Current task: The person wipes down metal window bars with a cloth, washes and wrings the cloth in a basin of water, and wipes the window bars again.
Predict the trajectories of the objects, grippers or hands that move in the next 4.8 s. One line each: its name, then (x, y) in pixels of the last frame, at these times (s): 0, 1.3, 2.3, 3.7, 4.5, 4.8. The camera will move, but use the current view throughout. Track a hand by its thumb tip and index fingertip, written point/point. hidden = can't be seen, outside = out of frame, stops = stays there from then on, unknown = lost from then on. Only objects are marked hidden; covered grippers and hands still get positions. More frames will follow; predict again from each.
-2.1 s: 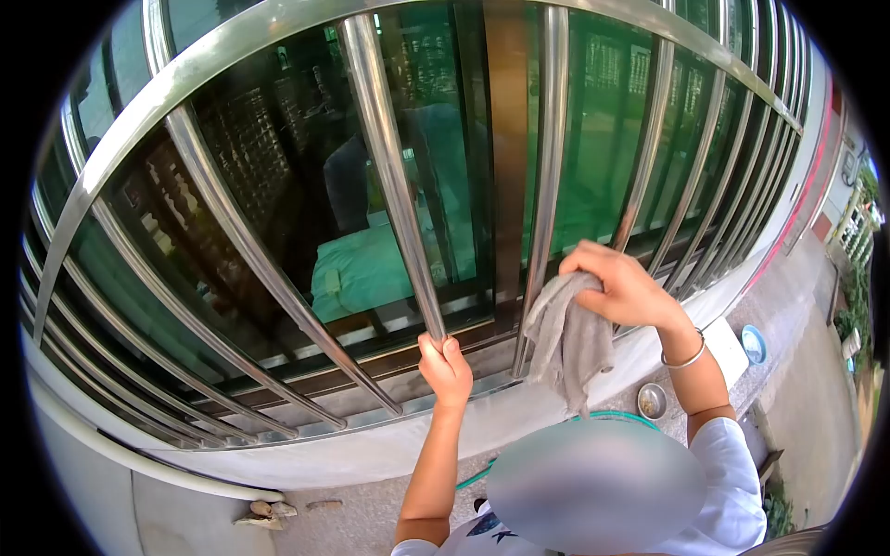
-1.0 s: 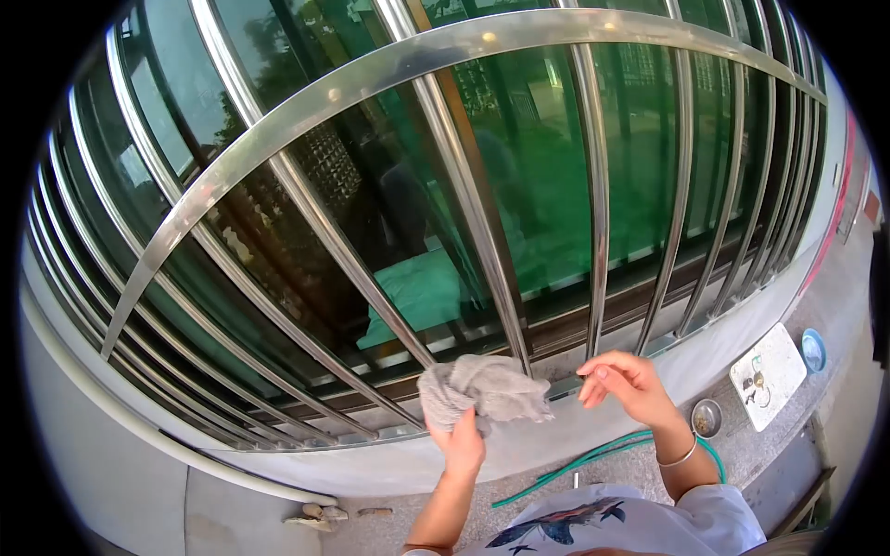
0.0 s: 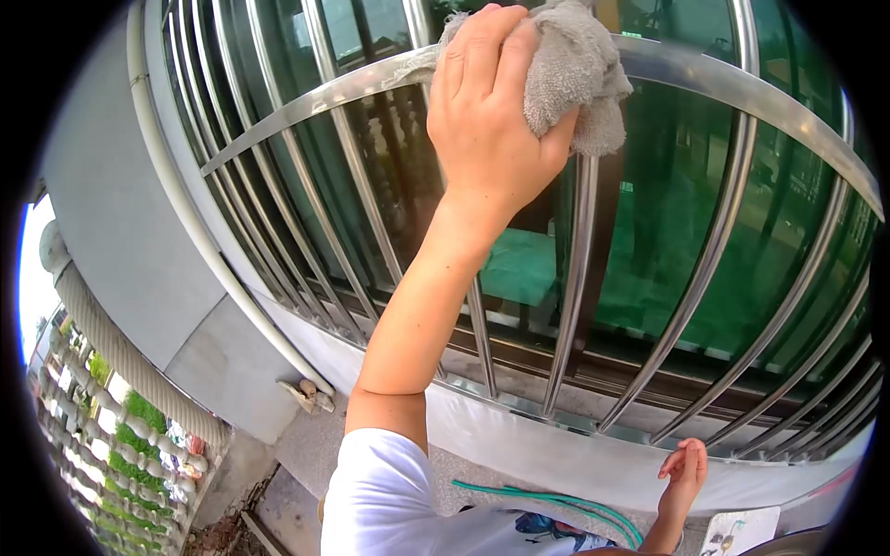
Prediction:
gray cleaning cloth: (563, 76) (296, 117) (200, 183) (212, 155) (211, 155) (215, 193)
left hand: (562, 89)/(541, 19) (319, 149)/(290, 112) (197, 184)/(195, 185) (219, 150)/(225, 150) (220, 144)/(214, 139) (202, 181)/(208, 178)
right hand: (697, 442)/(682, 446) (435, 404)/(431, 403) (376, 357)/(379, 357) (426, 419)/(434, 412) (457, 400)/(461, 393) (472, 406)/(476, 399)

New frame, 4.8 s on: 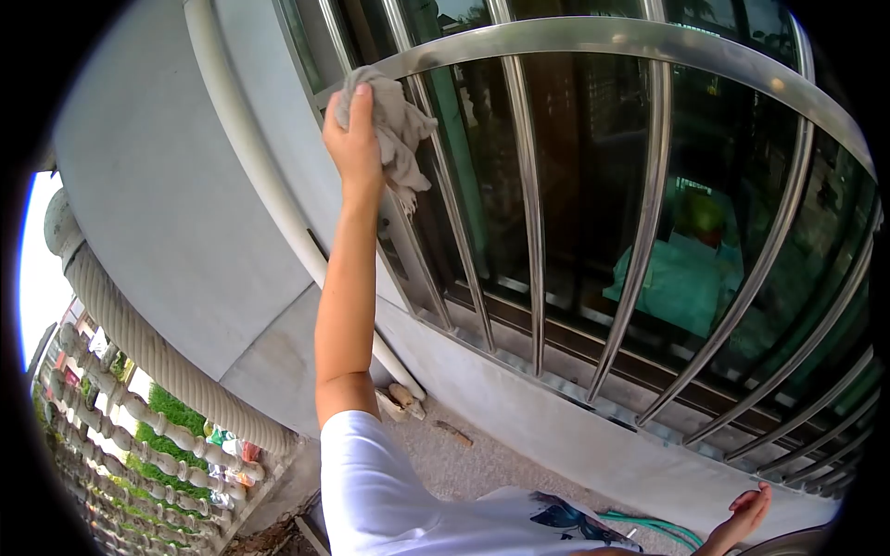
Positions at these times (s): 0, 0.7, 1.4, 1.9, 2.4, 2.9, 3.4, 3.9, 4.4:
gray cleaning cloth: (389, 125) (804, 148) hidden (796, 123) hidden (516, 340) (366, 162) (425, 322) (351, 185)
right hand: (767, 491)/(761, 482) (758, 507)/(752, 497) unknown

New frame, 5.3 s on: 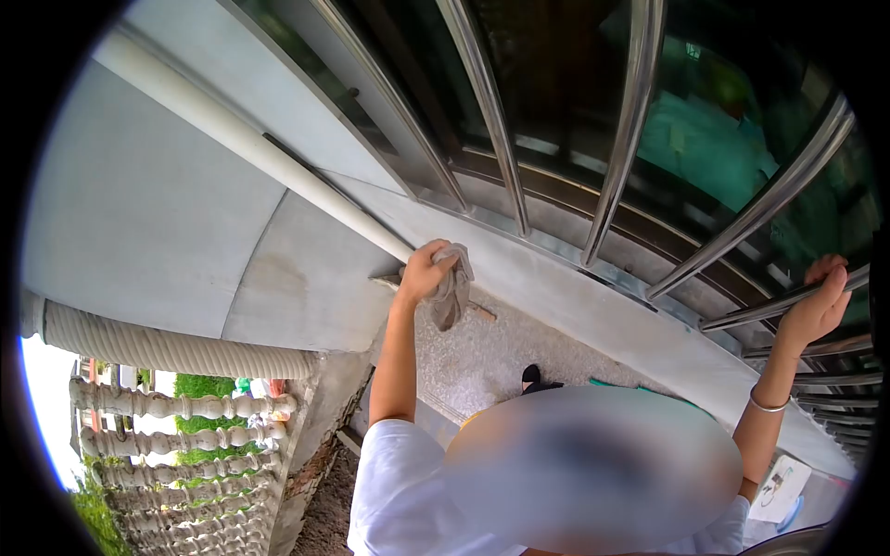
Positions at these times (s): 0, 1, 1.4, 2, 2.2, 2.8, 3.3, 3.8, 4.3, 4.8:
gray cleaning cloth: (449, 282) (462, 201) (418, 205) (478, 278) (465, 211) (491, 275) (292, 3) (442, 177) outside (472, 37)
left hand: (454, 256)/(451, 247) (447, 199)/(443, 191) (412, 202)/(417, 200) (455, 256)/(462, 251) (482, 226)/(480, 215) (483, 281)/(485, 275) (258, 3)/outside (462, 181)/(420, 166) unknown

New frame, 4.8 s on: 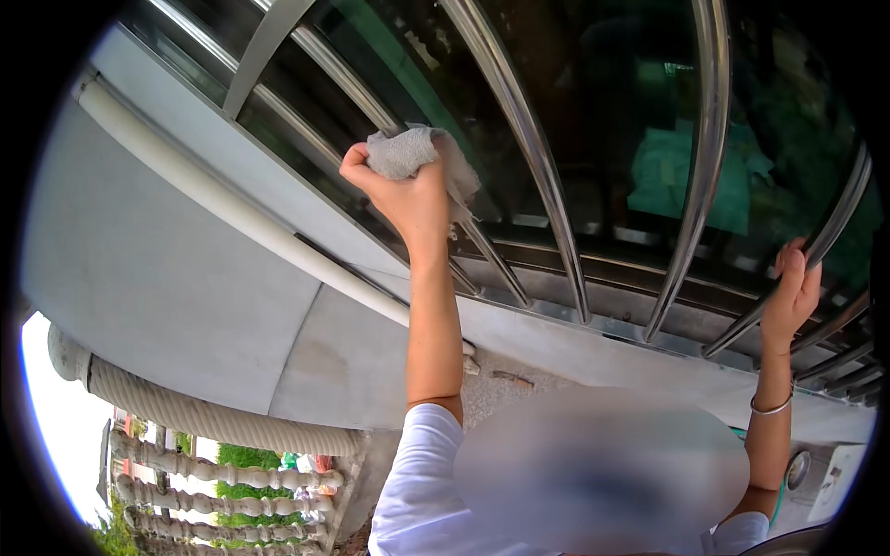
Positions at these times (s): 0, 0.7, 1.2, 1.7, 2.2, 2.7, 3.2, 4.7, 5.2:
gray cleaning cloth: (421, 160) (495, 252) (526, 310) (551, 319) (509, 356) (566, 319) (552, 337) (533, 80) (443, 0)
left hand: (433, 135)/(373, 140) (505, 245)/(470, 228) (533, 321)/(509, 301) (544, 339)/(551, 306) (506, 363)/(507, 336) (559, 334)/(566, 303) (548, 351)/(557, 323) (495, 232)/(492, 236) (492, 230)/(489, 234)
right hand: (796, 251)/(788, 241) (804, 249)/(790, 243) (799, 247)/(787, 241) (798, 248)/(787, 241) (799, 245)/(787, 243) (800, 246)/(787, 243) (799, 238)/(787, 239) (498, 185)/(494, 159) outside

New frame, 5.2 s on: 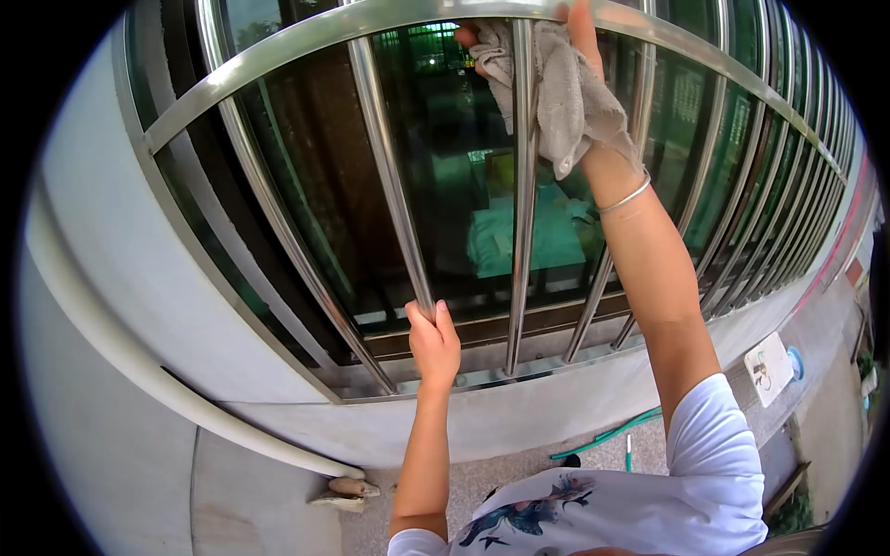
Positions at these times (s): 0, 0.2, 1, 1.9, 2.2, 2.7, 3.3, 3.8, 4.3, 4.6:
gray cleaning cloth: (556, 86) (542, 118) (522, 133) (529, 139) (519, 264) (529, 394) (527, 357) (537, 362) (643, 393) (585, 362)
right hand: (572, 11)/(496, 11) (550, 48)/(470, 54) (551, 65)/(507, 68) (505, 71)/(567, 48) (503, 239)/(536, 207) (535, 397)/(526, 377) (529, 361)/(540, 326) (531, 382)/(527, 357) (649, 381)/(651, 369) (582, 385)/(581, 354)

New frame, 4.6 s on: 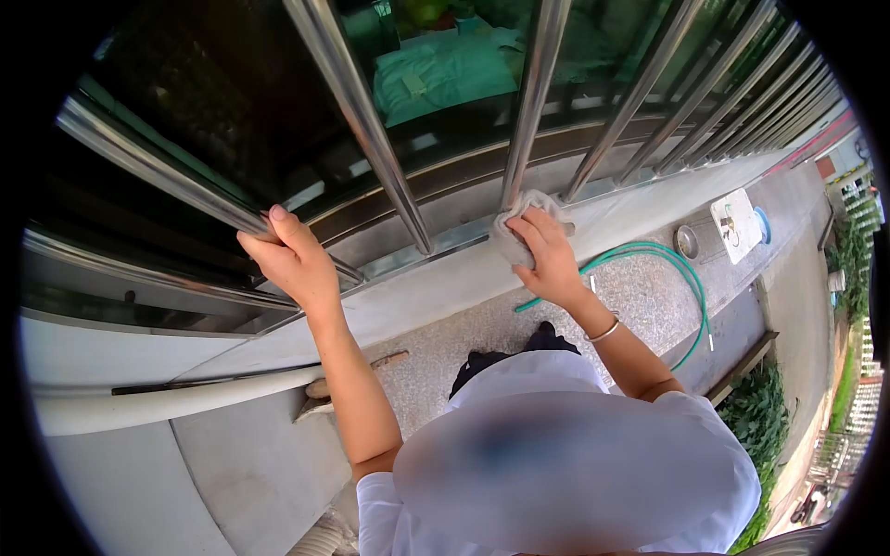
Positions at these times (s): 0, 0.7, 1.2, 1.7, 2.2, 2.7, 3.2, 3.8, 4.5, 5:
gray cleaning cloth: (526, 228) (600, 242) (512, 218) (505, 222) (530, 137) hidden (582, 167) hidden (628, 174) (687, 210)
right hand: (526, 258)/(519, 219) (599, 251)/(599, 227) (502, 224)/(511, 198) (494, 220)/(506, 199) (503, 137)/(518, 105) unknown

